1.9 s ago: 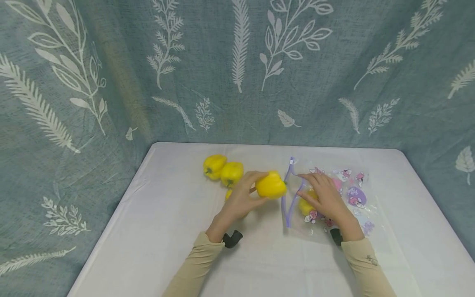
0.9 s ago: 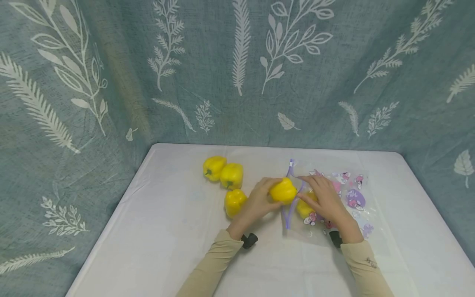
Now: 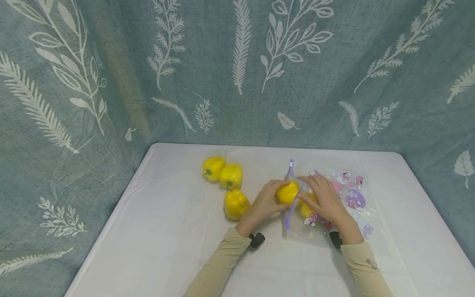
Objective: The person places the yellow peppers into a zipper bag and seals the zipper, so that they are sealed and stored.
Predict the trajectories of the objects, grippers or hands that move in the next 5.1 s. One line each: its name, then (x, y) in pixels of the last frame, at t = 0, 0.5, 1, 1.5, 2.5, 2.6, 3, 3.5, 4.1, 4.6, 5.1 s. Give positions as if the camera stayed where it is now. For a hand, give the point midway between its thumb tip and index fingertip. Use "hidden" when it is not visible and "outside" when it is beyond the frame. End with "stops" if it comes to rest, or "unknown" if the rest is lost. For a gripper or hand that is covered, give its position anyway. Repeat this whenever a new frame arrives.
yellow bell pepper: (288, 193) (291, 194) (292, 192) (293, 191) (298, 191) (298, 192) (304, 194) (308, 195) stops
left hand: (279, 192) (278, 192) (278, 191) (276, 190) (281, 190) (282, 191) (287, 195) (291, 197) (293, 199) (292, 198) (285, 195)

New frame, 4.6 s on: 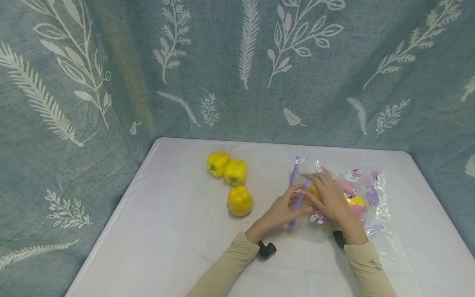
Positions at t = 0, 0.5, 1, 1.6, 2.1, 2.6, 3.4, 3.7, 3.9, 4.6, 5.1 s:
yellow bell pepper: (240, 200) (240, 200) (240, 200) (240, 200) (240, 200) (240, 200) (241, 200) (240, 200) (239, 201) (243, 201) (250, 198)
left hand: (295, 195) (289, 192) (279, 189) (264, 187) (249, 185) (240, 186) (236, 192) (235, 193) (233, 195) (233, 194) (238, 192)

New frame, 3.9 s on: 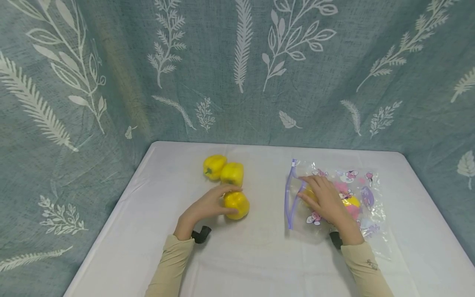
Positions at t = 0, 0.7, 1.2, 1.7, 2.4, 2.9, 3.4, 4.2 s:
yellow bell pepper: (236, 205) (240, 205) (247, 203) (252, 201) (264, 199) (275, 197) (282, 198) (291, 204)
left hand: (230, 199) (230, 198) (235, 196) (240, 196) (250, 195) (262, 192) (269, 193) (278, 198)

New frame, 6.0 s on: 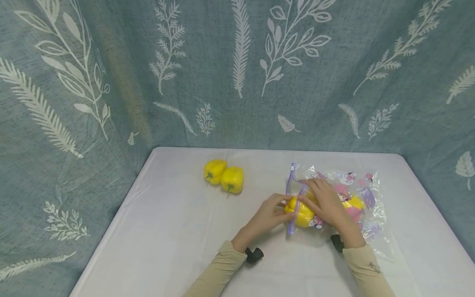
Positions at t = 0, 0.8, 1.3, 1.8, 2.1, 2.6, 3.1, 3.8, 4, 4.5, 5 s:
yellow bell pepper: (301, 212) (306, 216) (311, 219) (313, 221) stops
left hand: (284, 205) (287, 210) (289, 211) (290, 212) (290, 210) (290, 210) (288, 208) (279, 201) (274, 196) (255, 181) (235, 172)

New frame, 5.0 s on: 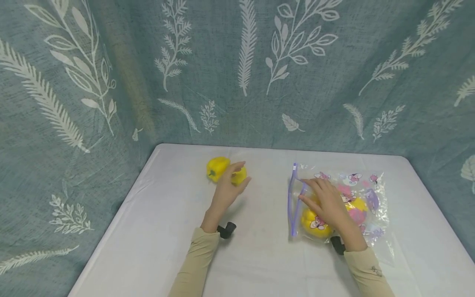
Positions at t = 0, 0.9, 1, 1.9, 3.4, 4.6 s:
yellow bell pepper: (237, 176) (237, 176) (237, 176) (238, 175) (278, 194) (294, 198)
left hand: (238, 170) (232, 178) (232, 178) (232, 178) (267, 196) (285, 200)

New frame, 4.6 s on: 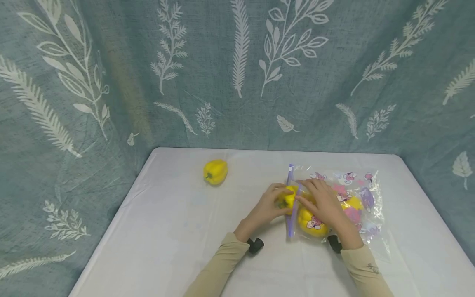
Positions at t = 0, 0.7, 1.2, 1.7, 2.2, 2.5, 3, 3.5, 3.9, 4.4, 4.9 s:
yellow bell pepper: (290, 197) (293, 195) (295, 193) (299, 193) (301, 193) (302, 193) (303, 193) stops
left hand: (282, 200) (284, 195) (281, 192) (282, 192) (283, 191) (282, 191) (282, 192) (284, 190) (284, 190) (282, 189) (273, 185)

